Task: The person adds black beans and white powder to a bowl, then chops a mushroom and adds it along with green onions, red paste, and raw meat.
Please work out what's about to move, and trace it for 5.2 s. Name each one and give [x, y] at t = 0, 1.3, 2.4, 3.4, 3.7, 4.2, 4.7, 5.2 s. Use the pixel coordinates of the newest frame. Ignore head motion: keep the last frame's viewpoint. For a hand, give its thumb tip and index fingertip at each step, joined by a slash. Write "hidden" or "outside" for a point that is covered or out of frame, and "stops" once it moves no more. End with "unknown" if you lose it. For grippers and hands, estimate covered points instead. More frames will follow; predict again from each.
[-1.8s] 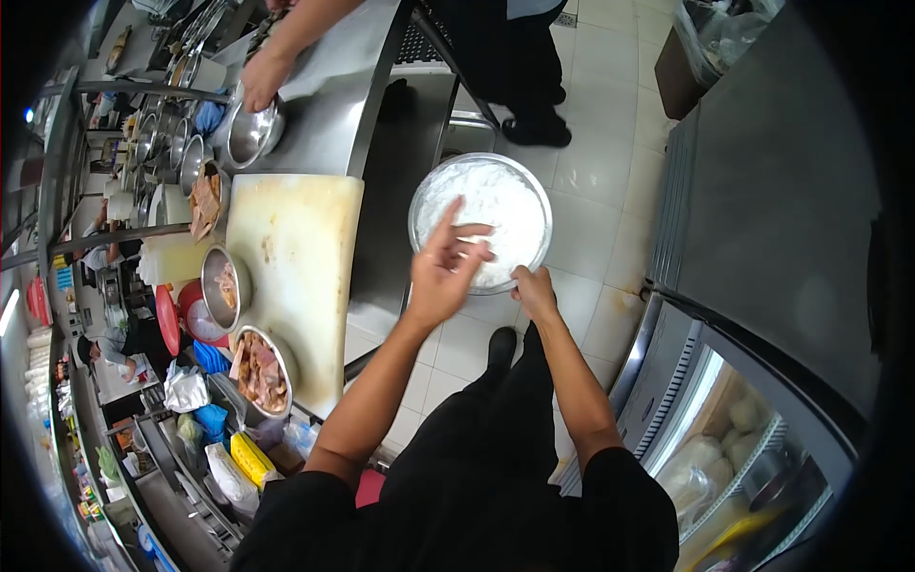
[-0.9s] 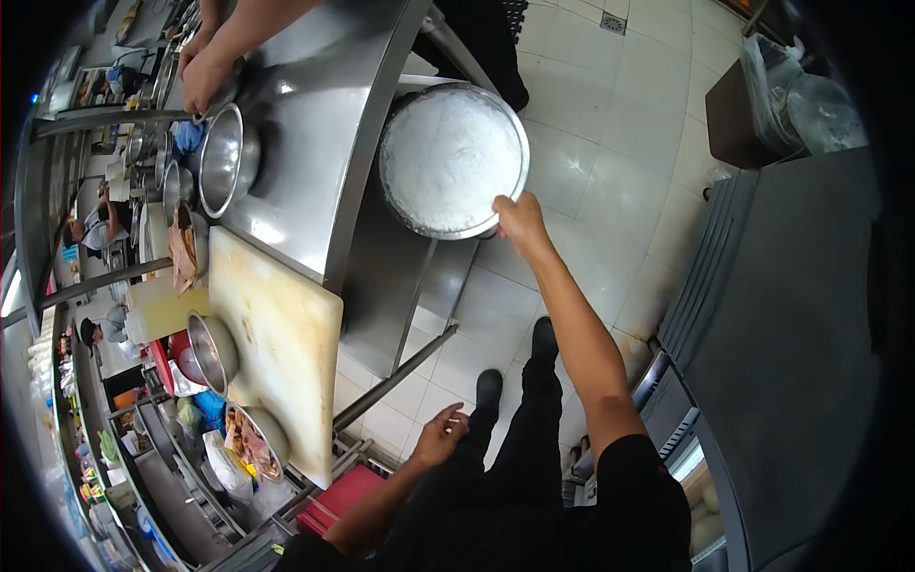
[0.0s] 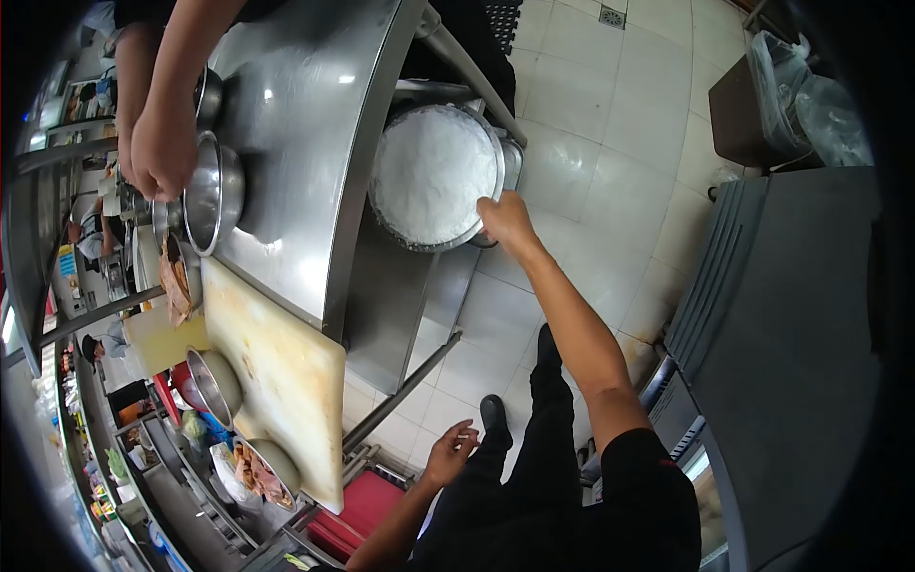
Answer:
left hand: [475, 439]/[471, 422] [432, 511]/[433, 491] [151, 565]/[139, 562] unknown
right hand: [484, 205]/[486, 222] [547, 392]/[556, 375] [390, 448]/[395, 450] unknown

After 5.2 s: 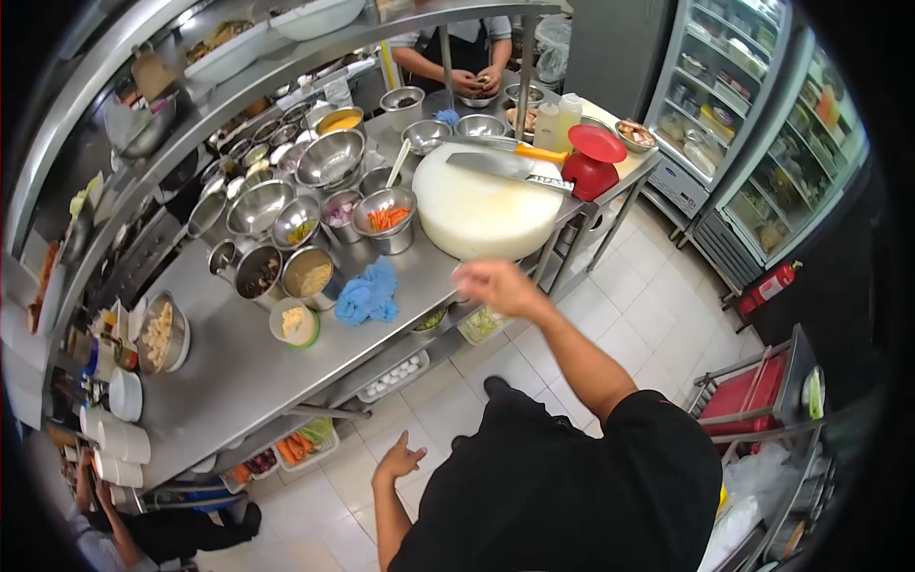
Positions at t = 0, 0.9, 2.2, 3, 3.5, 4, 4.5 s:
steel-handled cleaver: [489, 164] [485, 162] [481, 163] [486, 164] [482, 167] [485, 172] [494, 135]
dark brown mushroom: hidden hidden hidden hidden hidden [256, 260] [368, 272]
left hand: [427, 452]/[403, 434] [250, 284]/[248, 286] [264, 271]/[257, 277] [275, 282]/[271, 278] [269, 265]/[264, 268] [265, 261]/[263, 260] [367, 272]/[365, 271]
right hand: [465, 289]/[458, 281] [521, 185]/[518, 169] [515, 186]/[514, 172] [520, 191]/[523, 176] [523, 188]/[522, 180] [523, 188]/[518, 182] [527, 162]/[523, 168]

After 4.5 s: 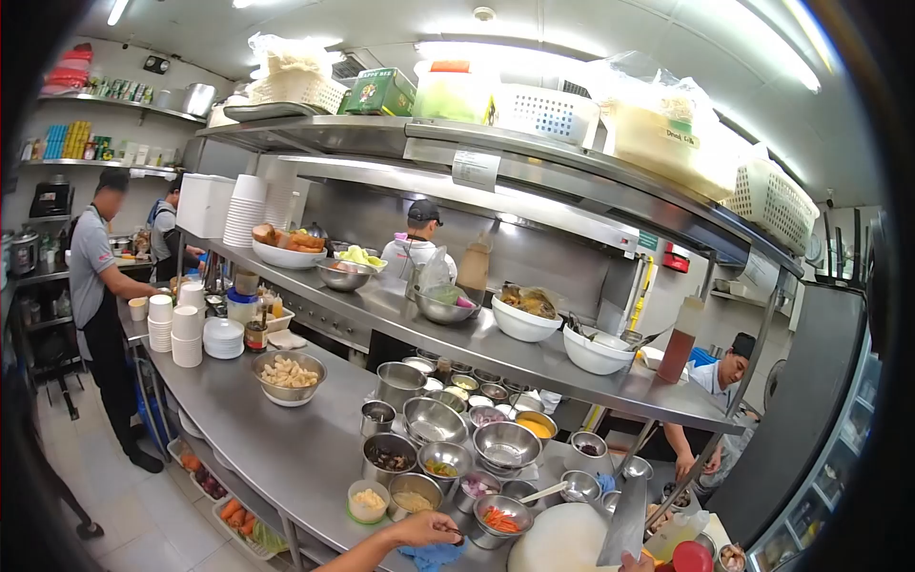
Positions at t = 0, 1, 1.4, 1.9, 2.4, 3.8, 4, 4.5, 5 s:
steel-handled cleaver: [625, 521] [692, 558] [678, 562] outside outside [635, 571] [635, 569] outside outside
dark brown mushroom: [457, 539] [594, 571] [592, 567] [602, 571] outside [618, 562] stops
dark brown mushroom: hidden hidden hidden [550, 534] [550, 534] [550, 534] [550, 534] [550, 537] [586, 571]
left hand: [458, 539]/[456, 537] [601, 569]/[591, 568] [578, 550]/[572, 547] [601, 571]/[605, 570] outside outside/[606, 570] [584, 547]/[594, 541] [558, 546]/[553, 540] outside/[591, 568]
right hand: [629, 554]/[622, 557] outside outside outside outside outside outside outside outside

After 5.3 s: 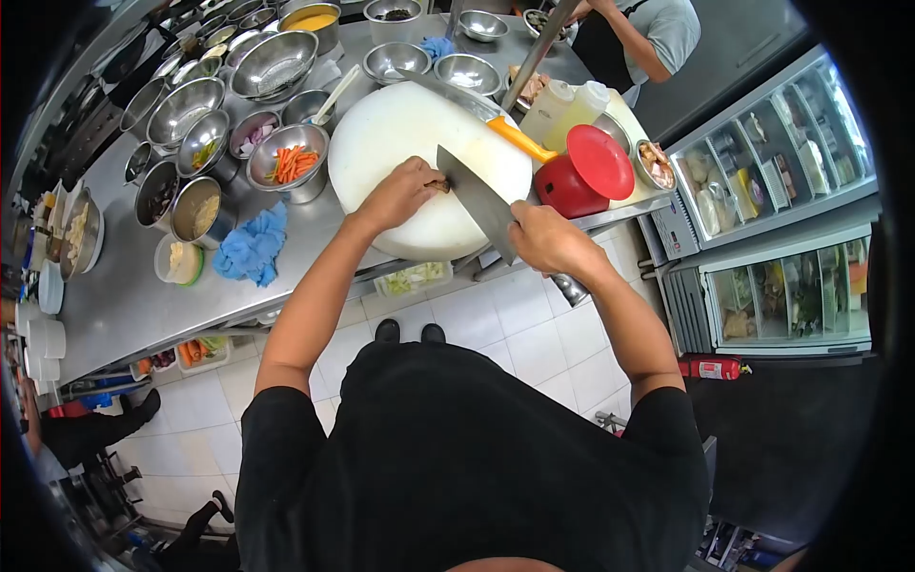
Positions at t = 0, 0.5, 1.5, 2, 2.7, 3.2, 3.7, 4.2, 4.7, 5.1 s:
steel-handled cleaver: [479, 202] [481, 201] [473, 211] [472, 215] [479, 222] [502, 215] [499, 220] [557, 204] [554, 222] [527, 197]
dark brown mushroom: [468, 181] [468, 181] [468, 181] [468, 181] [490, 195] [487, 193] [484, 190] [482, 188] [468, 196] [462, 189]
dark brown mushroom: [442, 184] [453, 207] [451, 209] [450, 207] [476, 201] [472, 199] [468, 198] [464, 197] stops
left hand: [432, 193]/[441, 182] [445, 211]/[453, 205] [442, 205]/[445, 202] [439, 207]/[442, 203] [509, 179]/[460, 203] [465, 194]/[465, 187] [467, 204]/[467, 195] [446, 193]/[477, 166] [454, 207]/[468, 196] [468, 208]/[462, 171]
right hand: [523, 229]/[528, 236] [526, 229]/[532, 235] [523, 236]/[531, 238] [517, 257]/[525, 257] [519, 279]/[518, 263] [534, 261]/[522, 259] [531, 266]/[524, 268] [578, 258]/[568, 251] [574, 271]/[564, 264] [558, 242]/[549, 239]

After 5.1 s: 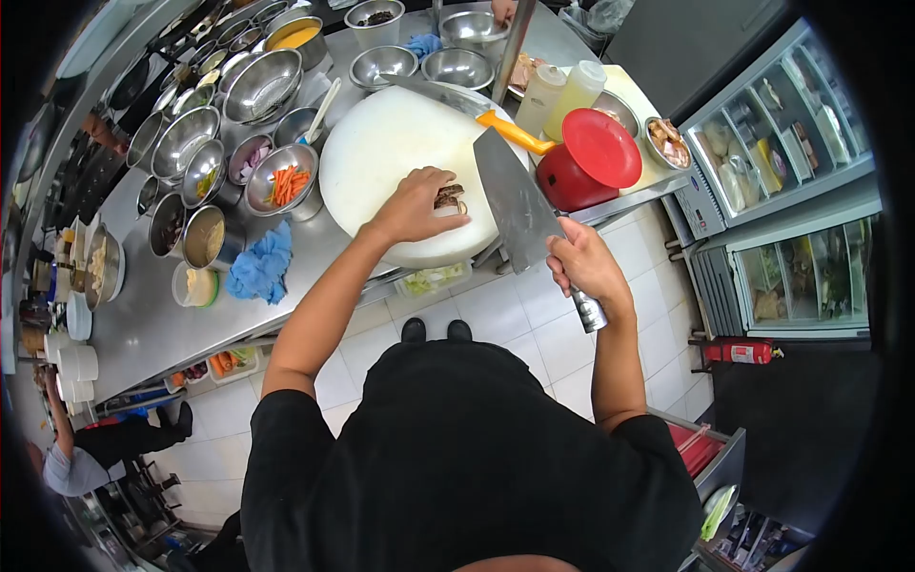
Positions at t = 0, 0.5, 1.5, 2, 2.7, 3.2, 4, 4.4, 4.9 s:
steel-handled cleaver: [515, 199] [503, 208] [470, 202] [464, 204] [459, 204] [466, 206] [467, 199] [470, 198] [450, 203]
left hand: [458, 214]/[450, 176] [452, 211]/[452, 187] [451, 198]/[454, 191] [450, 201]/[451, 193] [444, 200]/[446, 193] [437, 213]/[438, 203] stops
right hand: [551, 244]/[542, 241] [545, 245]/[540, 246] [516, 245]/[522, 240] [502, 245]/[513, 243] [498, 244]/[509, 242] [499, 245]/[514, 243] [507, 252]/[513, 238] [509, 234]/[521, 233] [489, 238]/[499, 236]

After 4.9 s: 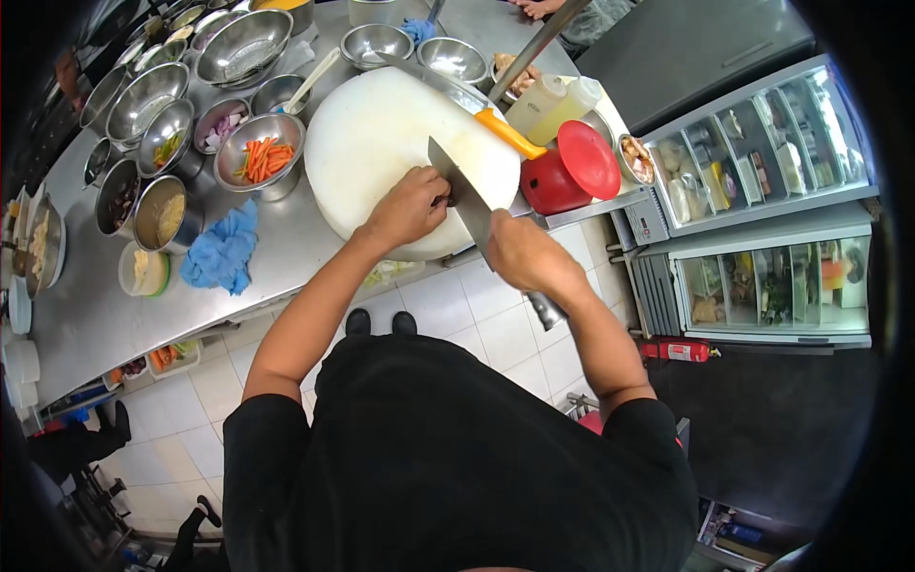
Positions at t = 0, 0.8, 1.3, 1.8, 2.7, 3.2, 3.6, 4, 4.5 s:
steel-handled cleaver: [463, 199] [470, 204] [458, 207] [457, 209] [452, 217] [448, 216] [456, 213] [447, 228] [474, 207]
dark brown mushroom: [445, 200] [442, 203] [439, 205] [437, 208] [424, 216] [421, 219] [428, 216] [443, 205] [443, 205]
dark brown mushroom: [442, 202] [445, 204] [441, 205] [437, 205] [427, 208] [427, 212] [432, 210] [425, 222] [447, 214]
left hand: [441, 205]/[444, 194] [435, 200]/[439, 195] [433, 199]/[435, 194] [430, 199]/[431, 195] [415, 202]/[416, 197] [413, 202]/[412, 202] [412, 209]/[410, 207] [408, 211]/[409, 208] [417, 182]/[418, 179]
right hand: [502, 239]/[508, 237] [519, 244]/[526, 248] [500, 243]/[509, 249] [501, 242]/[510, 246] [496, 249]/[505, 256] [492, 245]/[503, 250] [500, 243]/[512, 253] [494, 258]/[507, 264] [522, 233]/[532, 246]

